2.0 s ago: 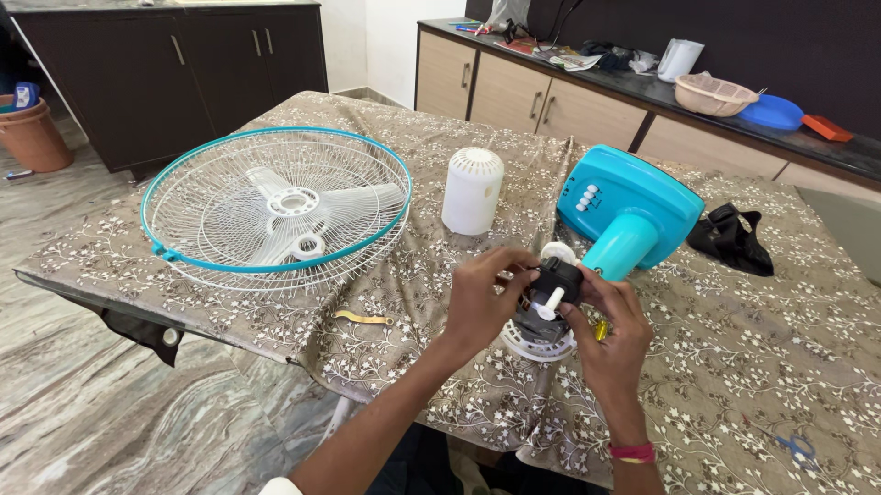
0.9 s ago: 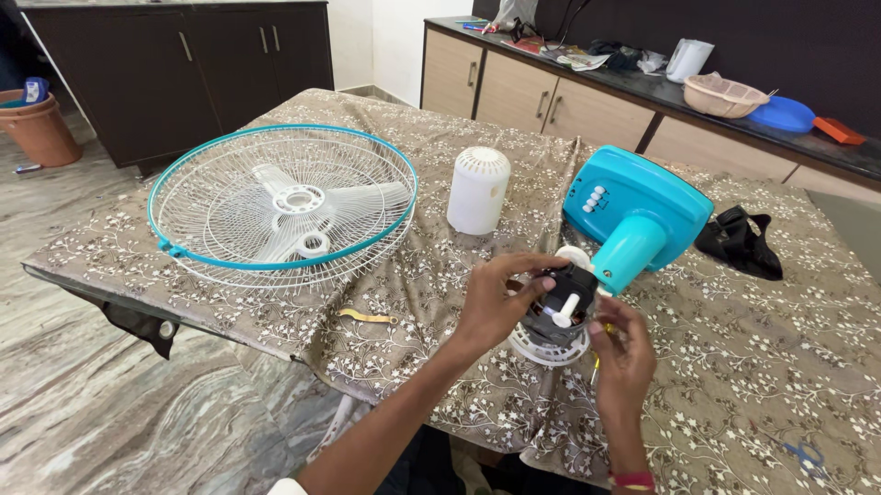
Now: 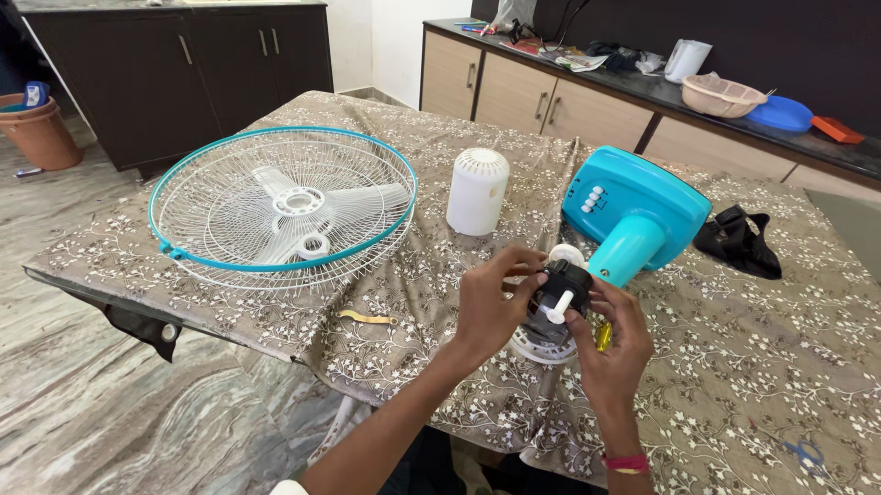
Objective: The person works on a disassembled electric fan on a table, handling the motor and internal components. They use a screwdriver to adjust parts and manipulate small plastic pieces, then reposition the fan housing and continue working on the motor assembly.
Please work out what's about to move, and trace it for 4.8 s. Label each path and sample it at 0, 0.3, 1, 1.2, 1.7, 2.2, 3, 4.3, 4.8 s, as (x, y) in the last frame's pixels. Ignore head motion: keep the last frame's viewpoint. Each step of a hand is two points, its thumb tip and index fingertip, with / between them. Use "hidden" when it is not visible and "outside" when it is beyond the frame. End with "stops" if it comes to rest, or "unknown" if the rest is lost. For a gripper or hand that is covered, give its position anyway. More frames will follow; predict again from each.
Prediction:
teal fan stand with exposed motor: (617, 256) (616, 255) (615, 256) (615, 255) (615, 257) (614, 258) (612, 257) (602, 260) (597, 268)
left hand: (543, 277)/(541, 263) (542, 283)/(544, 272) (545, 281)/(542, 269) (543, 275)/(544, 252) (542, 284)/(543, 260) (542, 274)/(540, 260) (536, 267)/(536, 257) (538, 277)/(519, 238) (475, 280)/(472, 269)
right hand: (569, 309)/(594, 278) (568, 308)/(593, 279) (565, 307)/(589, 277) (572, 309)/(590, 279) (570, 308)/(588, 286) (569, 306)/(587, 285) (578, 308)/(584, 285) (538, 371)/(550, 345) (587, 388)/(597, 349)

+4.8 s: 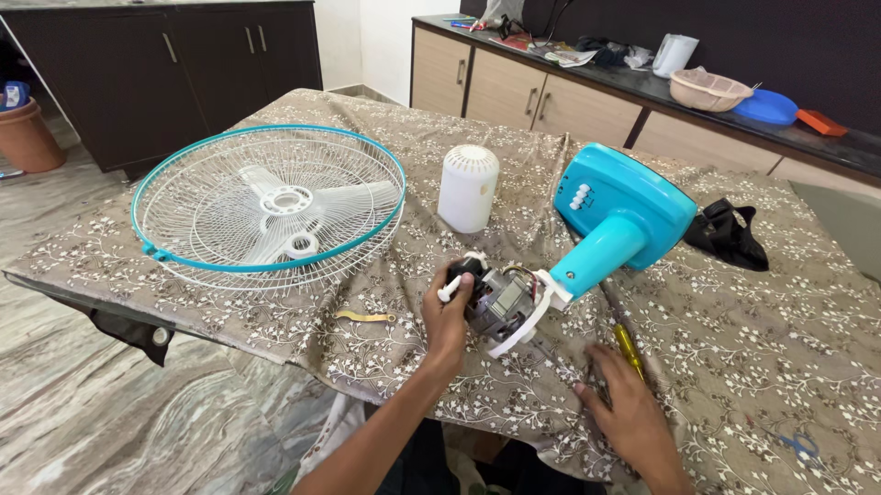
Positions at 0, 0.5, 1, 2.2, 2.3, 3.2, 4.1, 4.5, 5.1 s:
curved brass-colored link strip: (365, 316) (365, 316) (365, 316) (380, 320) (381, 320) hidden (381, 335) (360, 324) (360, 324)
left hand: (467, 276)/(464, 266) (471, 304)/(458, 300) (456, 298)/(446, 304) (375, 291)/(384, 288) (380, 307)/(386, 305) (385, 309)/(382, 312) (386, 314)/(379, 313) (452, 323)/(446, 320) (469, 313)/(460, 313)
right hand: (579, 382)/(589, 343) (560, 365)/(567, 355) (556, 362)/(561, 346) (534, 349)/(548, 339) stops

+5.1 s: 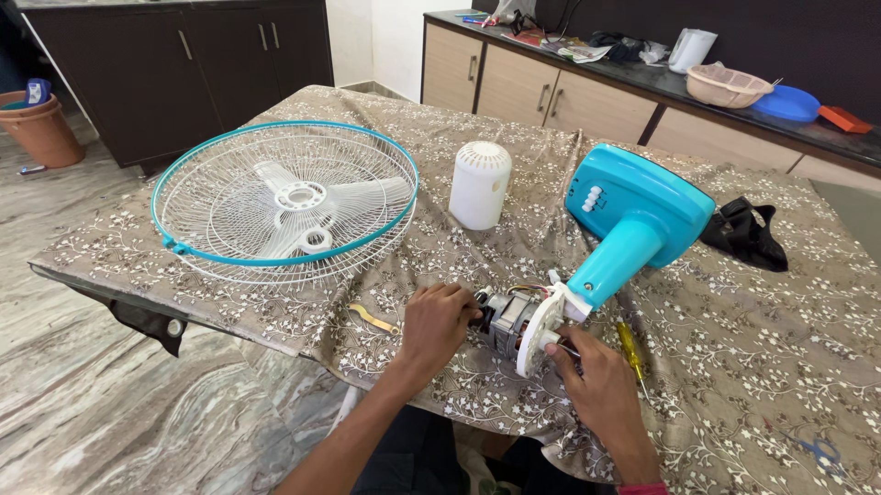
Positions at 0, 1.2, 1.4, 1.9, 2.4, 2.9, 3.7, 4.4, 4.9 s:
yellow screwdriver: (630, 353) (630, 353) (630, 353) (630, 353) (625, 333) (651, 330) (454, 363) (455, 354) (453, 354)
left hand: (480, 309)/(471, 309) (474, 305)/(478, 301) (478, 311)/(477, 302) (473, 311)/(477, 302) (470, 299)/(483, 291) (475, 309)/(485, 297) stops
right hand: (548, 342)/(559, 335) (549, 342)/(560, 335) (548, 342)/(560, 335) (547, 341)/(558, 333) (624, 332)/(633, 329) (646, 335)/(655, 320) (458, 385)/(450, 369) (455, 377)/(449, 361) (449, 363)/(445, 349)

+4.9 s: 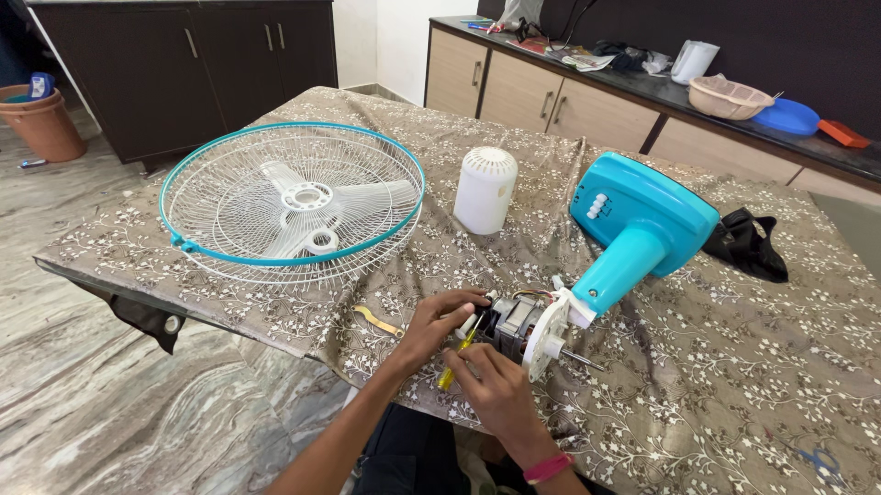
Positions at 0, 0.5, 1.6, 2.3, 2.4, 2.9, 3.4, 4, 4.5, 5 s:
teal fan stand with exposed motor: (610, 272) (612, 275) (610, 273) (609, 271) (608, 271) (607, 270) (581, 280) (572, 285) (589, 296) (600, 288)
yellow screwdriver: (458, 357) (454, 359) (455, 342) (393, 291) (395, 292) (361, 315) stops
white plastic motor cover: (485, 191) (485, 191) (485, 191) (485, 191) (485, 191) (485, 191) (485, 191) (430, 184) stops
left hand: (472, 308)/(484, 304) (447, 359)/(442, 358) (448, 357)/(449, 358) (379, 301)/(383, 284) (380, 304)/(382, 286) (431, 284)/(424, 271) (449, 229)/(413, 190) (450, 206)/(383, 149) (445, 193)/(375, 156) (439, 226)/(386, 172)
right hand: (454, 366)/(450, 352) (451, 356)/(457, 347) (567, 308)/(574, 307) (527, 346)/(533, 302) (521, 364)/(524, 300) (518, 395)/(519, 301) (491, 402)/(499, 329) (481, 447)/(510, 381) (494, 462)/(543, 404) (513, 450)/(566, 402)

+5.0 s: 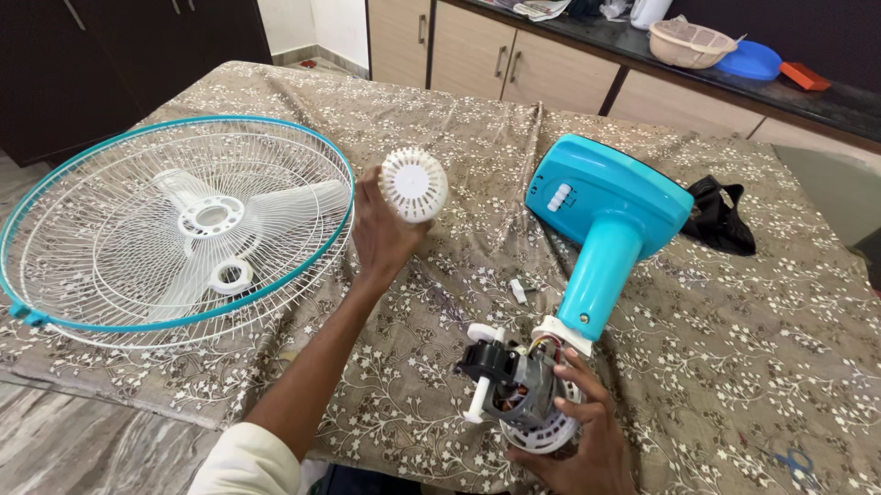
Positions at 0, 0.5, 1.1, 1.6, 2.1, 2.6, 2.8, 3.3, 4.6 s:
teal fan stand with exposed motor: (595, 286) (601, 278) (620, 270) (619, 271) (625, 275) (594, 269) (594, 269) (599, 269) (630, 275)
yellow screwdriver: (347, 319) (347, 319) (373, 289) (376, 287) (506, 367) (522, 371) (520, 362) (591, 324) (581, 407)
white plastic motor cover: (413, 188) (445, 217) (489, 239) stops
left hand: (431, 223)/(375, 168) (423, 254)/(405, 193) (364, 312)/(351, 290) (369, 298)/(352, 280) (505, 373)/(495, 342) (512, 380)/(506, 349) (513, 385)/(506, 348) (472, 303)/(486, 281) (555, 338)/(560, 310)
right hand: (507, 452)/(559, 403) (513, 421)/(566, 377) (533, 398)/(584, 352) (533, 397)/(585, 352) (571, 375)/(591, 357) (516, 372)/(519, 352) (522, 371)/(517, 360) (588, 331)/(570, 327) (574, 400)/(583, 390)

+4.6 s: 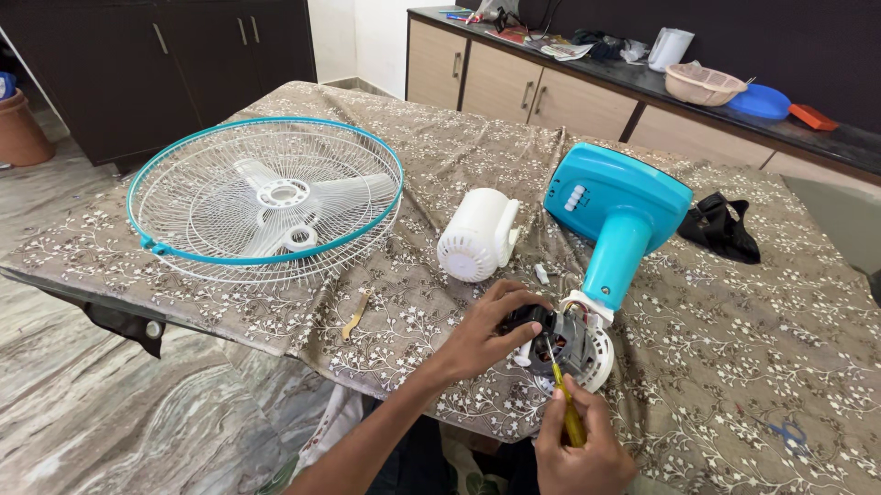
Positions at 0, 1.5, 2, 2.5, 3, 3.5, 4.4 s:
yellow screwdriver: (564, 393) (547, 385) (577, 325) (550, 320) (536, 318) (533, 317) (529, 316)
left hand: (539, 330)/(545, 303) (534, 369)/(511, 292) (540, 352)/(511, 319) (517, 338)/(505, 319) (505, 340)/(506, 322) (506, 331)/(504, 320) (510, 326)/(497, 318)
right hand: (559, 390)/(568, 380) (535, 396)/(556, 391) (559, 321)/(556, 319) (532, 330)/(528, 310) (526, 330)/(523, 302) stops

